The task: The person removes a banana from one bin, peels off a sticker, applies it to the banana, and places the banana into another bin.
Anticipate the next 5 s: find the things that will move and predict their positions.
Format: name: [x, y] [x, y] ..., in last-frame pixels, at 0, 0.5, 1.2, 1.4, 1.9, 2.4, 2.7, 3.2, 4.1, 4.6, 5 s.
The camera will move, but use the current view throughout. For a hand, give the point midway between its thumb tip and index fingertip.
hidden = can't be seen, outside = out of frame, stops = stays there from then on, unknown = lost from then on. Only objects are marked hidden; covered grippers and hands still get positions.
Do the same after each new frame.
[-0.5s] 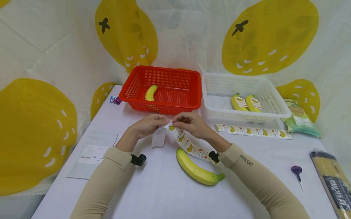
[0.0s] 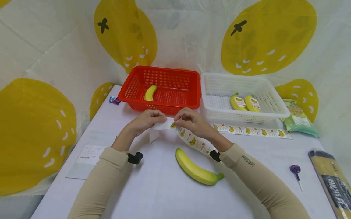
strip of banana stickers: [181, 131] [182, 126] [178, 127] [177, 129] [177, 130] [178, 131] [178, 136] [176, 135] [170, 136] [171, 127] [169, 120]
banana label sticker: [175, 126] [178, 121] [177, 121] [174, 121] [172, 120] [173, 120] [175, 121] [173, 119] [174, 117] [179, 117] [184, 120]
left hand: [169, 120] [158, 119] [161, 116] [167, 121] [169, 131] [174, 129] [176, 131] [173, 131] [171, 130] [169, 123] [163, 119]
right hand: [179, 123] [188, 121] [186, 117] [182, 116] [180, 115] [180, 115] [179, 115] [179, 115] [181, 111] [186, 112] [191, 115]

